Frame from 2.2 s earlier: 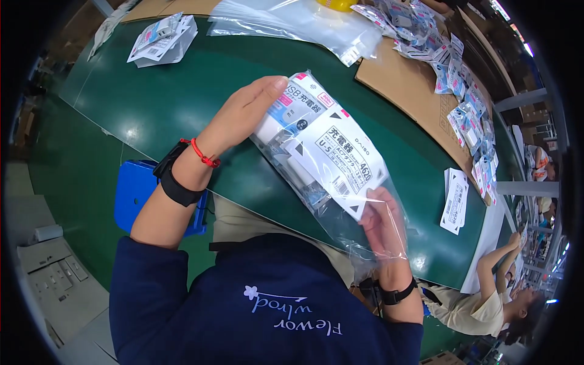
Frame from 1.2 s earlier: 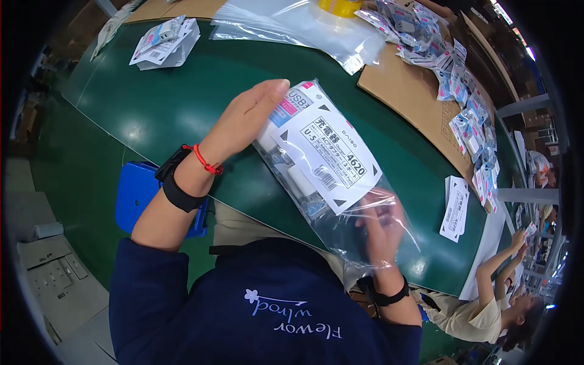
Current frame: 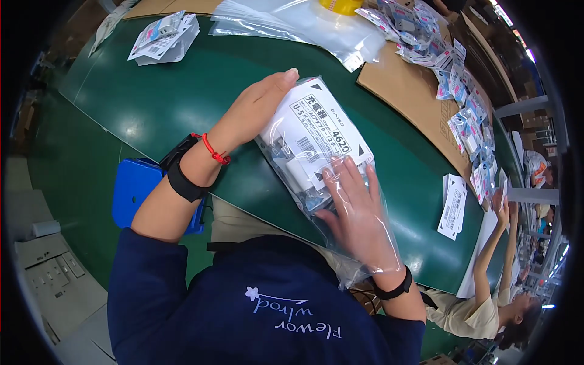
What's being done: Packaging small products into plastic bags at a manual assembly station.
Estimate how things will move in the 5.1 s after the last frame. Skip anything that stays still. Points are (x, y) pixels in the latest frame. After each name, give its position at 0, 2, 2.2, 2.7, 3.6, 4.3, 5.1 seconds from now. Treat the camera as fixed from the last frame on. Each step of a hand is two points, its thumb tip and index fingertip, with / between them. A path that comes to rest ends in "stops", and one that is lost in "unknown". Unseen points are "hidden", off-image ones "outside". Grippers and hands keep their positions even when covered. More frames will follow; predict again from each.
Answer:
clear bag filled with chargers: (319, 157) (337, 184) (349, 192) (344, 183) (325, 160) (327, 158) (311, 131)
white 4620 label card: (319, 130) (317, 110) (321, 110) (318, 109) (305, 102) (310, 104) (319, 110)
thin adhesive backing strip: hidden (390, 253) (473, 267) hidden hidden hidden hidden
left hand: (296, 73)/(300, 81) (319, 262)/(328, 264) (311, 267)/(323, 266) (292, 238)/(304, 233) (304, 213)/(313, 210) (280, 205)/(285, 199) (282, 148)/(295, 148)
right hand: (325, 216)/(325, 175) (402, 264)/(403, 255) (482, 301)/(483, 290) (382, 273)/(382, 270) (395, 187)/(394, 161) (398, 204)/(391, 176) (359, 164)/(339, 163)

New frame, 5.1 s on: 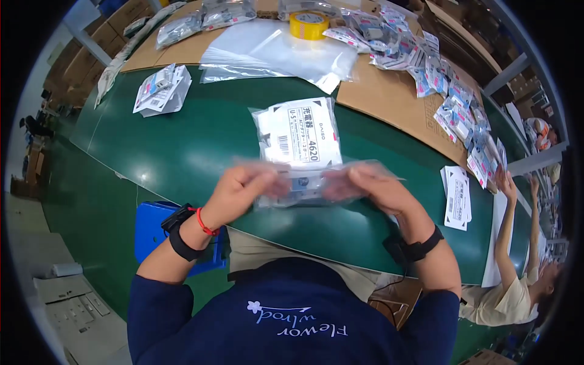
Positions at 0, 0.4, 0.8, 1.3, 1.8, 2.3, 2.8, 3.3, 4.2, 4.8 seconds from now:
clear bag filled with chargers: (299, 155) (303, 142) (307, 137) (303, 135) (307, 138) (285, 24) outside stops
white 4620 label card: (301, 135) (301, 126) (303, 116) (301, 120) (313, 127) hidden hidden hidden hidden hidden
clear plastic bag: hidden hidden hidden hidden hidden hidden (283, 55) (286, 56) (280, 143) (279, 151)
heap of USB charger packs: (463, 123) (463, 123) (463, 123) (463, 123) (463, 123) (463, 123) (463, 123) (463, 123) (463, 123) (470, 140)
left hand: (275, 175)/(287, 172) (252, 109)/(259, 111) (257, 101)/(257, 108) (251, 97)/(247, 99) (280, 98)/(295, 109) (243, 14)/(257, 14) (297, 65)/(293, 52) (307, 52)/(302, 54) (310, 149)/(306, 133) (343, 180)/(349, 150)
right hand: (346, 175)/(329, 179) (345, 99)/(337, 106) (331, 88)/(336, 103) (339, 95)/(344, 93) (329, 102)/(338, 80) (359, 116)/(353, 105) (353, 121)/(347, 111) (350, 122)/(344, 112) (365, 143)/(371, 124) (484, 160)/(504, 155)

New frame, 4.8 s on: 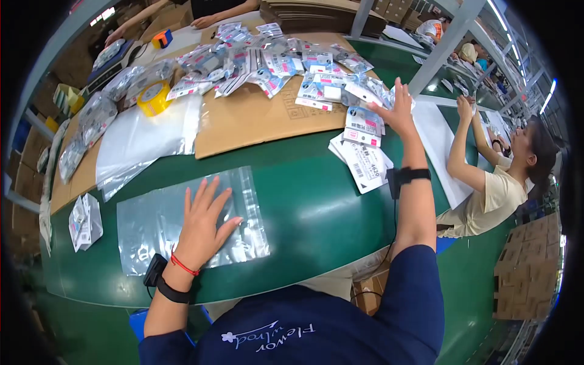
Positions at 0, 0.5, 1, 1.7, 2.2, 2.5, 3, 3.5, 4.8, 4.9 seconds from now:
heap of USB charger packs: (351, 94) (299, 90) (295, 78) stops
bunch of USB charger packs: hidden hidden (270, 134) (150, 208) (151, 219) (153, 210) (169, 236) (166, 229) (154, 230) (156, 238)
left hand: (236, 223)/(226, 195) (224, 220)/(220, 199) (231, 220)/(223, 192) (163, 196)/(172, 182) (195, 179)/(217, 162) (219, 201)/(218, 178) (168, 210)/(199, 200) (166, 223)/(162, 188) (174, 189)/(168, 158) (184, 184)/(177, 156)
right hand: (375, 102)/(394, 81) (323, 74)/(341, 75) (289, 135)/(281, 129) (278, 104)/(274, 91) (215, 152)/(204, 121) (226, 168)/(230, 120) (220, 229)/(193, 219) (282, 142)/(280, 127) (216, 216)/(206, 173) (224, 192)/(219, 162)

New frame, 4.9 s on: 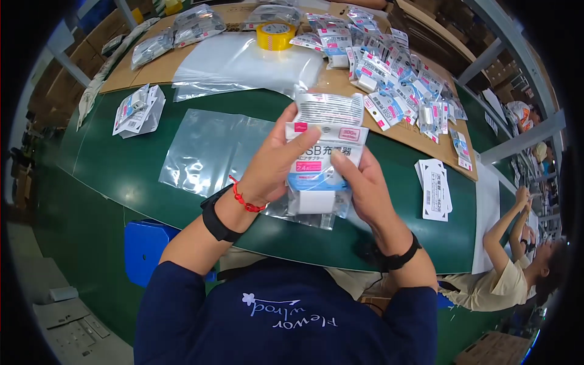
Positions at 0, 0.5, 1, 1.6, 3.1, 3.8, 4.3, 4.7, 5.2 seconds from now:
clear plastic bag: (248, 164) (251, 167) (263, 172) (262, 161) (287, 184) stops
bunch of USB charger packs: (325, 157) (362, 178) (316, 185) (287, 167) (216, 152) stops
bunch of USB charger packs: hidden hidden hidden hidden (377, 106) (264, 115) (353, 130) (369, 170) (403, 169)
left hand: (308, 124)/(302, 95) (309, 168)/(303, 167) (332, 205)/(333, 197) (331, 256)/(330, 252) (295, 178)/(291, 132) (251, 117)/(263, 108) (326, 126)/(323, 97) (350, 172)/(350, 159) (338, 202)/(334, 195)
right hand: (345, 153)/(347, 125) (370, 167)/(367, 157) (321, 191)/(316, 177) (301, 154)/(297, 151) (369, 131)/(366, 116) (362, 91)/(370, 73) (385, 105)/(368, 91) (374, 163)/(374, 140) (419, 159)/(413, 150)

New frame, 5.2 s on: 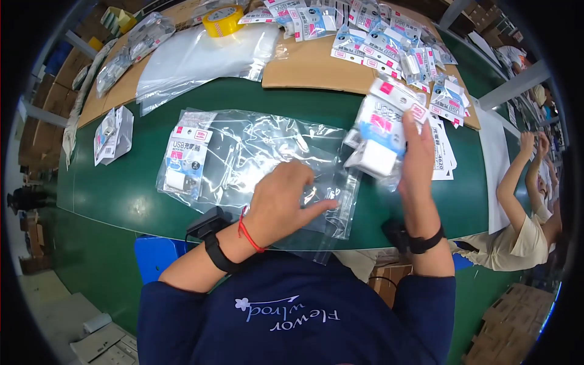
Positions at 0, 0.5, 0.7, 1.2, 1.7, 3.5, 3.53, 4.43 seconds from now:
clear plastic bag: (257, 173) (257, 175) (242, 173) (214, 177) (221, 174) (253, 178) stops
bunch of USB charger packs: (385, 130) (349, 201) (324, 201) (291, 175) (240, 180) (181, 146) stops
bunch of USB charger packs: hidden hidden hidden hidden hidden (387, 58) (378, 55) (217, 127)
left hand: (318, 181)/(313, 173) (308, 201)/(307, 196) (309, 214)/(311, 206) (301, 223)/(303, 211) (317, 234)/(317, 226) (298, 215)/(305, 177) (298, 215)/(306, 177) (213, 134)/(225, 116)
right hand: (406, 116)/(399, 106) (335, 182)/(331, 170) (309, 183)/(304, 170) (291, 163)/(285, 149) (255, 148)/(247, 146) (377, 73)/(376, 64) (368, 74)/(368, 65) (347, 81)/(353, 70)

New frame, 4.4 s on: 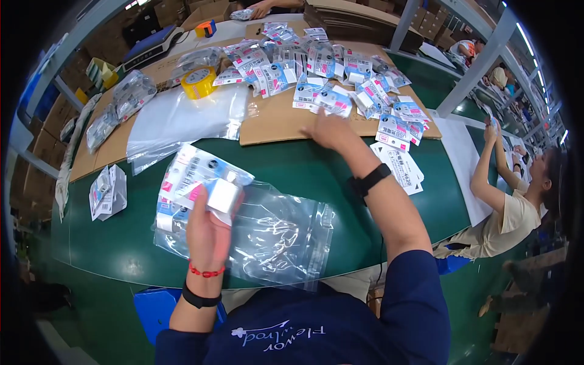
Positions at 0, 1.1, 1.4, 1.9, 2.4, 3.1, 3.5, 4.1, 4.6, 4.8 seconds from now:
clear plastic bag: (246, 233) (246, 233) (246, 233) (246, 233) (246, 233) (246, 233) (246, 233) (246, 233) (242, 217) (246, 222)
bunch of USB charger packs: (206, 182) (265, 175) (250, 152) (220, 224) (216, 218) (212, 216) (238, 208) (291, 204) (349, 247) (356, 229)
left hand: (204, 190)/(211, 173) (268, 203)/(270, 181) (243, 193)/(250, 174) (199, 209)/(209, 185) (195, 203)/(197, 178) (181, 206)/(193, 181) (200, 195)/(216, 168) (241, 214)/(230, 179) (310, 225)/(308, 204) (301, 232)/(295, 218)
right hand: (311, 125)/(315, 113) (291, 188)/(280, 154) (279, 179)/(266, 162) (309, 117)/(304, 91) (302, 115)/(297, 97) (331, 125)/(315, 106) (289, 236)/(250, 216) (310, 199)/(301, 176) (366, 237)/(354, 217) (361, 224)/(354, 209)

